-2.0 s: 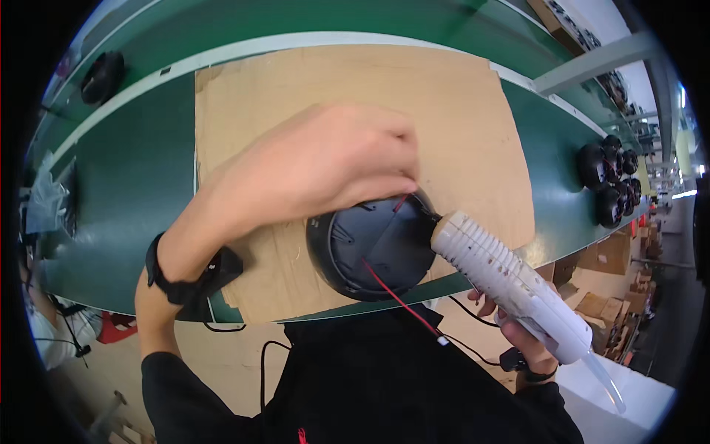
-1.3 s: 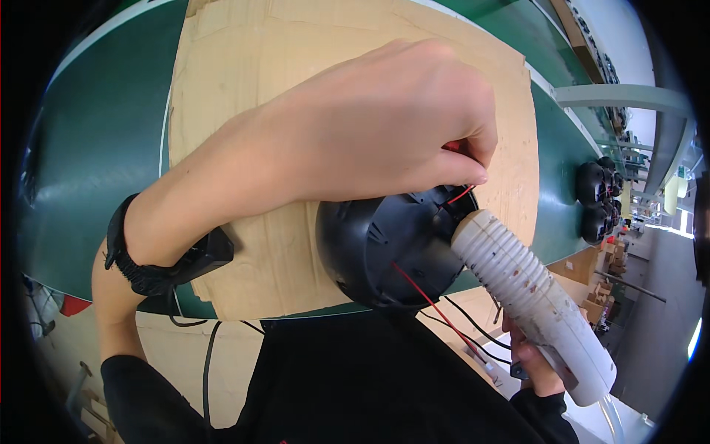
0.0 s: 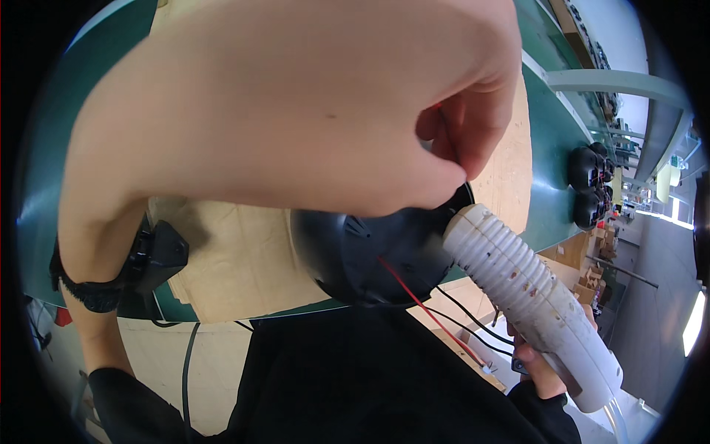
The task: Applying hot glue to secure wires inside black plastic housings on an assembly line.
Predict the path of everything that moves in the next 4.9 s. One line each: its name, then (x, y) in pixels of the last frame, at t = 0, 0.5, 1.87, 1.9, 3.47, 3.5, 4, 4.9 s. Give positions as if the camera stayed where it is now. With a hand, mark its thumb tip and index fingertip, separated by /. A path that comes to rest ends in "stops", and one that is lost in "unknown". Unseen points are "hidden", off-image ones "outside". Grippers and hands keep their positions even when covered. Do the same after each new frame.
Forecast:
white hot glue gun: (532, 300) (528, 299) (497, 286) (494, 284) (514, 319) (514, 319) (518, 318) (516, 323)
round black plastic housing with wires: (379, 235) (386, 229) (381, 214) (380, 213) (383, 250) (382, 251) (383, 259) (443, 202)
left hand: (421, 173)/(419, 163) (371, 188)/(395, 191) (373, 337)/(396, 319) (367, 338)/(391, 322) (421, 185)/(413, 161) (419, 185)/(412, 162) (444, 179)/(436, 156) (285, 329)/(276, 307)
right hand: (510, 339)/(534, 294) (506, 341)/(528, 295) (472, 334)/(481, 307) (471, 332)/(478, 306) (499, 370)/(508, 334) (499, 370)/(508, 334) (503, 358)/(516, 330) (498, 347)/(523, 332)

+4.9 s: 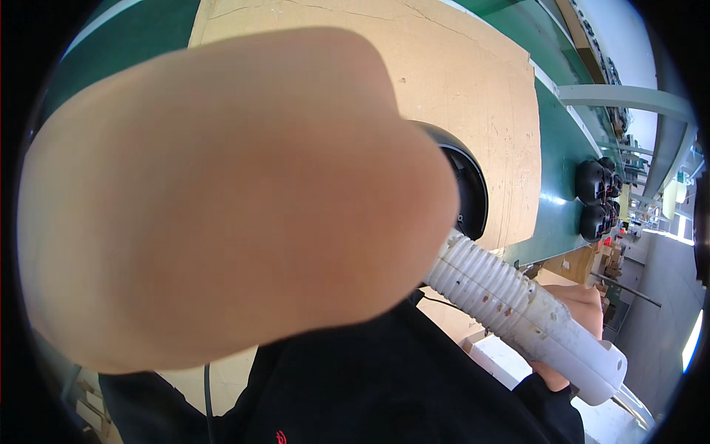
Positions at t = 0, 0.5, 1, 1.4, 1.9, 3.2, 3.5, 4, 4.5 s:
white hot glue gun: (524, 315) (518, 328) (522, 324) (521, 329) (499, 324) (579, 296) (563, 184) (510, 155) (509, 156)
round black plastic housing with wires: (464, 189) (407, 244) (410, 216) (411, 214) (404, 212) (400, 216) (419, 205) (397, 194) (539, 234)
left hand: (322, 293)/(320, 268) (316, 237)/(324, 218) (410, 150)/(418, 141) (411, 143)/(411, 134) (392, 133)/(392, 121) (398, 135)/(384, 125) (326, 185)/(428, 68) (355, 272)/(343, 79) (467, 308)/(512, 79)
right hand: (506, 337)/(530, 325) (509, 350)/(516, 329) (503, 392)/(522, 330) (479, 393)/(502, 344) (462, 373)/(486, 308) (565, 345)/(568, 290) (536, 202)/(546, 185) (489, 191)/(515, 160) (468, 311)/(583, 219)

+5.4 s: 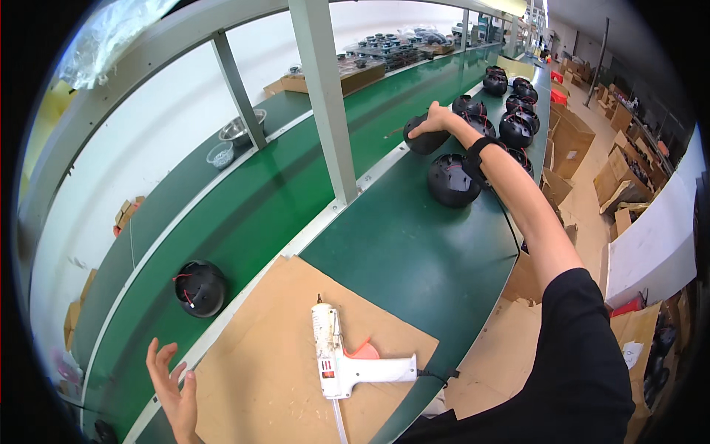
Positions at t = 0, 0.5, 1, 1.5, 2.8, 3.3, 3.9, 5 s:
white hot glue gun: (336, 357) (336, 357) (336, 357) (354, 347) outside outside outside (394, 435)
round black plastic housing with wires: (200, 287) (200, 287) (218, 266) (313, 434) (316, 441) (317, 442) (314, 443) outside
left hand: (188, 376)/(154, 338) (190, 354)/(165, 323) (229, 274)/(178, 250) outside/(261, 428) (267, 413)/(268, 410) (267, 416)/(266, 411) (261, 418)/(260, 413) outside
right hand: (407, 138)/(435, 109) (442, 151)/(455, 123) (424, 152)/(412, 134) (414, 363)/(382, 334) outside outside/(408, 438) outside/(422, 433) (449, 443)/(450, 427)

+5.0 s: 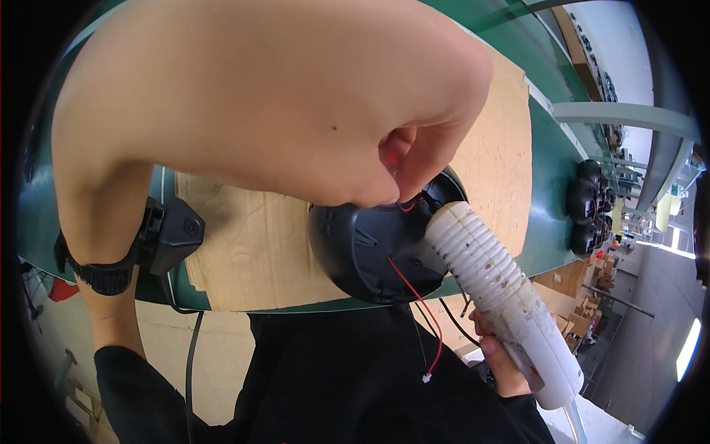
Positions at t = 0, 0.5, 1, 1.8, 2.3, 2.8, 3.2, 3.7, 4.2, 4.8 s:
white hot glue gun: (505, 300) (506, 303) (525, 313) (513, 301) (502, 337) (514, 327) (515, 328) (516, 333) (506, 330) (510, 338)
round black plastic housing with wires: (388, 231) (385, 232) (387, 223) (390, 221) (390, 233) (390, 245) (390, 244) (396, 248) (389, 228) (394, 226)
left hand: (415, 167)/(382, 163) (438, 147)/(389, 153) (446, 109)/(402, 115) (359, 356)/(399, 323) unknown
right hand: (474, 341)/(482, 326) (478, 349)/(487, 335) (478, 366)/(490, 350) (487, 342)/(493, 309) (493, 368)/(499, 341) (511, 373)/(520, 336) (508, 373)/(520, 335) (507, 370)/(521, 335) (500, 363)/(513, 338) (497, 373)/(506, 341)

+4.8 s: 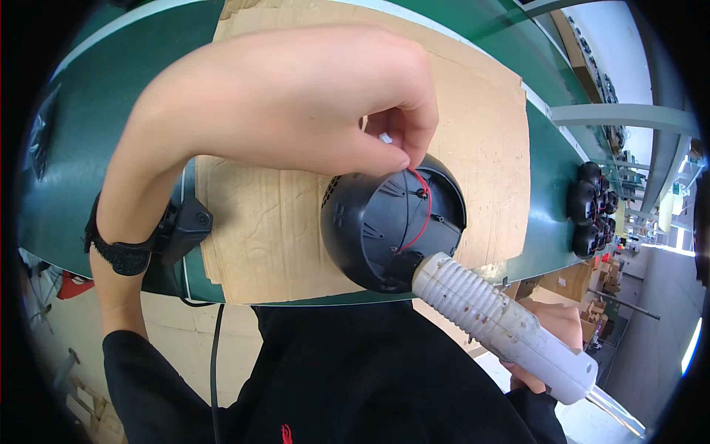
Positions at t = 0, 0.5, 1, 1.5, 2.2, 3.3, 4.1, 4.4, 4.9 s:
white hot glue gun: (505, 324) (507, 338) (495, 330) (505, 185) (507, 184) (507, 184) (507, 184) (507, 184) (494, 179)
round black plastic housing with wires: (394, 222) (388, 223) (392, 215) (410, 221) (408, 213) (461, 222) (568, 163) (569, 154) (573, 151)
left hand: (379, 156)/(392, 157) (393, 146)/(406, 141) (385, 151)/(399, 145) (298, 225)/(363, 134) (233, 178)/(227, 115) (374, 281)/(354, 165) (131, 172)/(135, 152) (191, 13)/outside outside
right hand: (496, 360)/(504, 330) (483, 376)/(490, 347) (461, 356)/(468, 332) (485, 213)/(503, 194) (349, 270)/(428, 172) (420, 301)/(501, 178) (553, 163)/(581, 172) (554, 167)/(580, 170) (476, 239)/(507, 199)

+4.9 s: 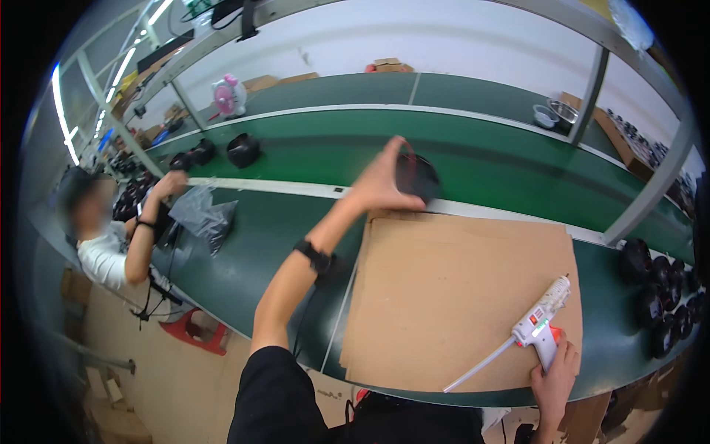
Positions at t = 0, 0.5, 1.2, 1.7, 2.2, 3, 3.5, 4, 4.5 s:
white hot glue gun: (543, 317) (551, 318) (543, 376) (523, 354) (540, 370) (537, 372) (533, 364) (524, 357) (529, 356)
round black plastic housing with wires: (414, 180) (462, 335) (459, 342) stops
left hand: (419, 206)/(399, 138) (452, 360)/(458, 277) (485, 311)/(491, 303) (497, 312)/(501, 307) (498, 310)/(500, 309) (469, 307)/(479, 303) (450, 312)/(461, 310) (446, 315)/(464, 307) (430, 356)/(453, 342)
right hand: (542, 371)/(565, 331) (546, 344)/(561, 319) (522, 418)/(525, 404) (528, 413)/(540, 403) (543, 423)/(554, 412) (543, 429)/(553, 414) (543, 427)/(552, 410) (532, 419)/(542, 398) (524, 411)/(530, 398)

